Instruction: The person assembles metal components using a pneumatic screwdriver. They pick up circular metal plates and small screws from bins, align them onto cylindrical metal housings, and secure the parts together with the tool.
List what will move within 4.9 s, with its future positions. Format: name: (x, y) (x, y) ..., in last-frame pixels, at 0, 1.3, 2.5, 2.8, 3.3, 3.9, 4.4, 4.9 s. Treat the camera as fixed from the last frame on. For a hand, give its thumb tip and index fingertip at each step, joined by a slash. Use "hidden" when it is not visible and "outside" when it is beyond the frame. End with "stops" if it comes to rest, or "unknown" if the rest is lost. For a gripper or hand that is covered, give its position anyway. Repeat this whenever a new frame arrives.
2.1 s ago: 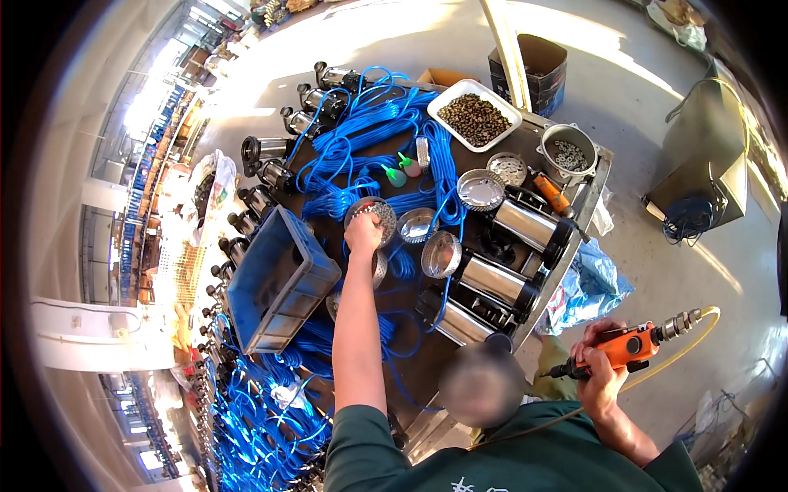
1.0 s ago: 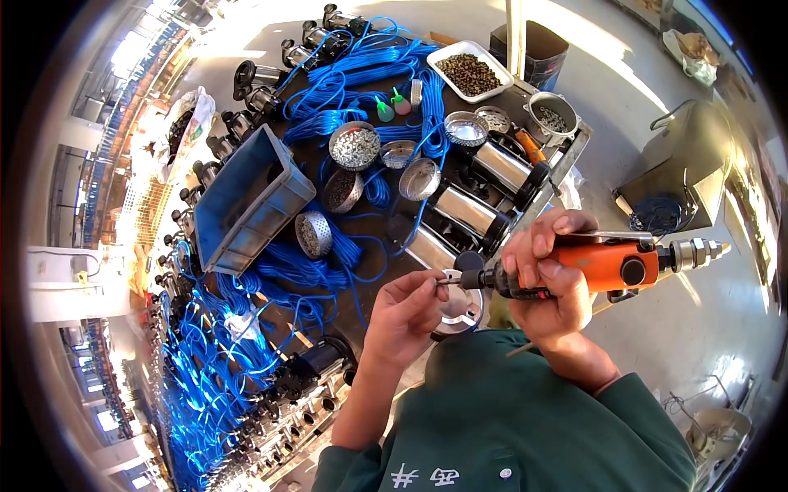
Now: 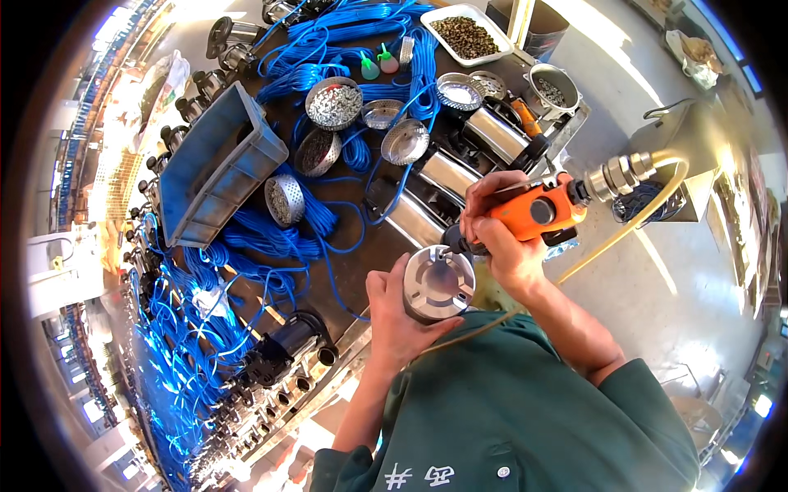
orange pneumatic screwdriver: (532, 213) (573, 207) (563, 248) (534, 238) (505, 263) (582, 234) (581, 252) (552, 267)
steel cylindrical pump with silver end cap: (438, 283) (436, 282) (436, 282) (436, 282) (436, 282) (436, 282) (436, 282) (451, 268)
left hand: (456, 319)/(408, 258) (369, 289)/(371, 269) (402, 281)/(419, 275) (393, 288)/(398, 279) (370, 299)/(370, 290) (418, 292)/(433, 284) (475, 321)/(465, 281) (470, 304)/(450, 240)
right hand: (483, 220)/(481, 197) (521, 221)/(519, 176) (499, 261)/(513, 221) (476, 256)/(482, 223) (448, 280)/(447, 264) (521, 258)/(531, 208) (537, 268)/(538, 234) (496, 280)/(497, 256)

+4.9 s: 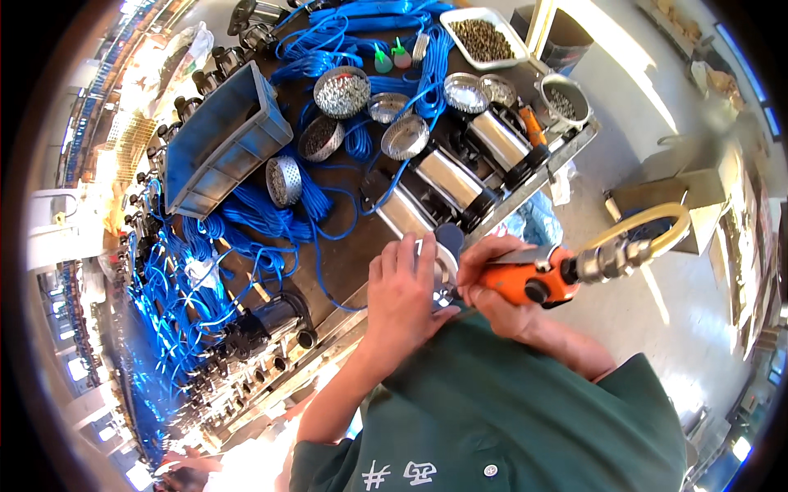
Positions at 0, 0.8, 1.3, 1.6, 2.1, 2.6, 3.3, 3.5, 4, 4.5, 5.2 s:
orange pneumatic screwdriver: (527, 278) (498, 150) (449, 185) (457, 182) (452, 169) (455, 136) (502, 134) (483, 140) (466, 142) (468, 151) (472, 149)
steel cylindrical pump with silver end cap: (433, 267) (393, 299) (338, 348) (353, 328) (301, 273) (323, 259) (318, 296) (315, 294) (294, 288) (291, 294) (291, 294)
left hand: (446, 305)/(431, 239) (439, 288)/(433, 244) (368, 329)/(353, 314) (341, 368)/(331, 355) (310, 314)/(296, 313) (344, 292)/(346, 297) (345, 331)/(353, 342) (346, 322)/(355, 333) (333, 304)/(344, 311) (366, 296)/(367, 302) (361, 278)/(368, 282)
right hand: (468, 284)/(470, 260) (478, 138)/(475, 131) (425, 177)/(425, 176) (435, 176)/(429, 170) (439, 150)/(438, 151) (438, 119)/(439, 120) (478, 123)/(468, 123) (456, 127)/(443, 128) (458, 126)/(456, 136) (454, 137)/(452, 151) (416, 267)/(414, 248)

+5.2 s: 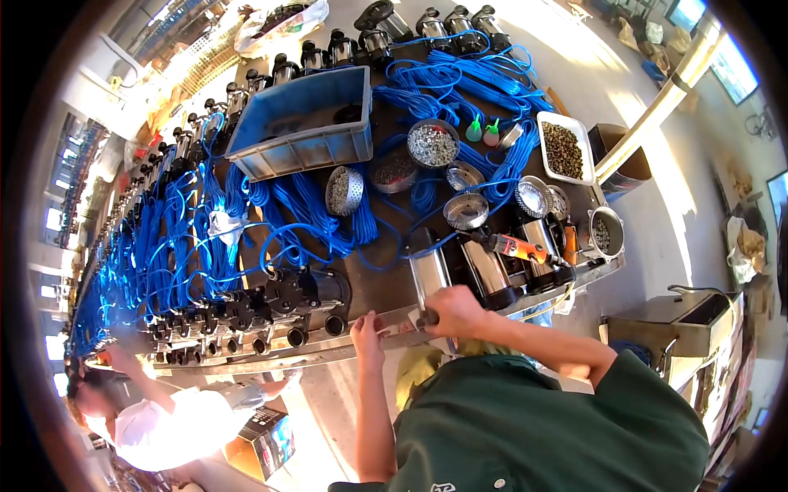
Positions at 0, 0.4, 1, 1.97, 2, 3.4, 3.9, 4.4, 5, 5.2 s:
orange pneumatic screwdriver: (517, 248) (517, 248) (517, 248) (517, 248) (517, 248) (518, 247) (516, 249) (593, 252) (608, 320) (590, 337)
steel cylindrical pump with black end: (431, 276) (449, 332) (470, 324) (485, 318) (485, 318) (483, 326) (481, 323) (486, 318) stops
round perforated metal cap: (467, 210) (467, 210) (467, 210) (454, 166) (458, 165) (466, 170) stops
round black cover plate: hidden hidden hidden (413, 306) (415, 309) (497, 314) stops
left hand: (372, 311)/(376, 317) (371, 286)/(385, 292) (420, 298)/(411, 292) (415, 312)/(410, 295) (408, 313)/(411, 295) (510, 338)/(495, 282) (517, 333)/(490, 289) (438, 248)/(431, 239) (427, 218)/(424, 217) (388, 190)/(388, 192)
right hand: (429, 325)/(435, 309) (506, 313)/(498, 310) (508, 291)/(505, 299) (472, 176)/(487, 175) (484, 181)/(498, 178) (528, 248)/(510, 255) (527, 246)/(513, 251) (607, 264)/(593, 257) (611, 313)/(608, 310) (599, 330)/(598, 323)

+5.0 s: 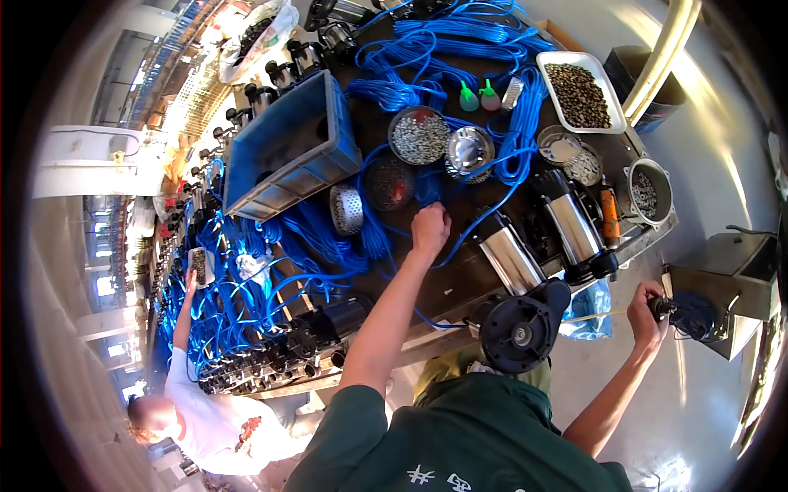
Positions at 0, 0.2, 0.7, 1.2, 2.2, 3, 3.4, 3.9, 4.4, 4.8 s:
orange pneumatic screwdriver: (660, 307) (640, 328) (636, 338) (639, 332) (663, 329) (679, 377) (699, 366) (700, 360) (698, 363) (691, 356)
left hand: (443, 214)/(439, 214) (388, 199)/(389, 200) (340, 209)/(339, 206) (328, 208)/(335, 203) (472, 292)/(490, 278) (504, 326)/(519, 326) (543, 316)/(549, 315) (549, 299)/(552, 317) (557, 300)/(547, 320) (546, 291)/(543, 295)
right hand: (664, 296)/(661, 292) (651, 317)/(650, 308) (648, 325)/(645, 315) (651, 319)/(647, 306) (642, 313)/(662, 273) (638, 358)/(668, 314) (665, 351)/(688, 309) (663, 348)/(690, 309) (656, 351)/(685, 309) (657, 341)/(681, 301)

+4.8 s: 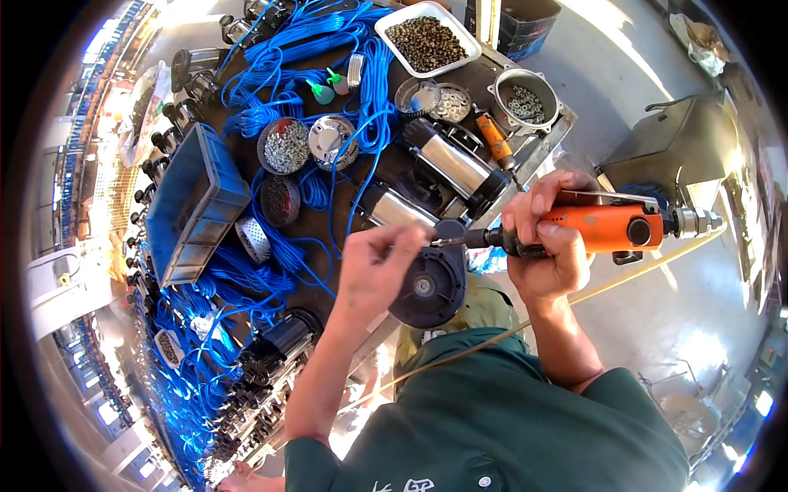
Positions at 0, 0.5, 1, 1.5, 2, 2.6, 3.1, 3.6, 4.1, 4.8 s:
orange pneumatic screwdriver: (597, 229) (532, 210) (507, 225) (533, 246) (500, 321) (522, 311) (491, 326) (512, 348) (519, 347) (499, 314)
left hand: (416, 231)/(422, 238) (451, 327)/(383, 268) (447, 319)/(386, 270) (363, 332)/(362, 309) (370, 325)/(387, 319) (391, 317)/(407, 318) (409, 321)/(389, 312) (383, 325)/(399, 312) (388, 326)/(401, 315) (378, 311)/(395, 304)
right hand: (554, 231)/(564, 176) (481, 224)/(483, 181) (452, 234)/(448, 199) (476, 242)/(485, 200) (434, 333)/(448, 285) (448, 323)/(465, 282) (431, 325)/(434, 302) (454, 350)/(472, 313) (451, 348)/(473, 319) (437, 317)/(446, 295)

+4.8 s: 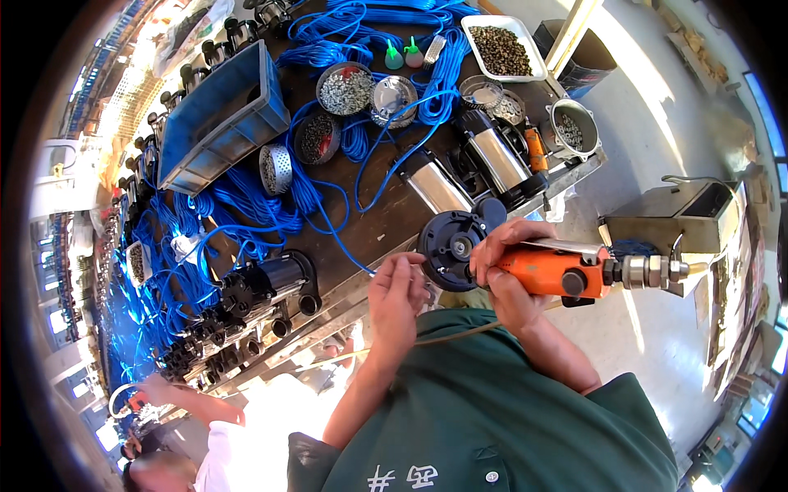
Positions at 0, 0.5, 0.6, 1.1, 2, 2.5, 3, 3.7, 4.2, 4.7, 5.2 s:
orange pneumatic screwdriver: (550, 271) (534, 265) (534, 261) (580, 245) (574, 199) (518, 210) (576, 207) (626, 240) (590, 255) (561, 251) (575, 228)
steel cylindrical pump with black end: (453, 248) (453, 248) (453, 248) (453, 248) (453, 248) (453, 248) (453, 248) (453, 248) (463, 243) (460, 243) (473, 248)
left hand: (406, 261)/(425, 259) (406, 260)/(414, 257) (410, 262)/(417, 262) (413, 254)/(424, 252) (421, 226)/(434, 233) (382, 229)/(389, 219) (400, 215)/(416, 226) (483, 224)/(481, 237) (482, 266)/(490, 253) (454, 279)/(464, 273) (458, 242)/(458, 232)
right hand: (488, 266)/(511, 241) (472, 265)/(485, 251) (475, 262)/(487, 243) (507, 250)/(530, 201) (509, 207)/(525, 159) (457, 216)/(460, 183) (499, 209)/(527, 156) (586, 237)/(601, 192) (545, 249)/(560, 215) (514, 241)/(522, 217) (525, 214)/(541, 181)

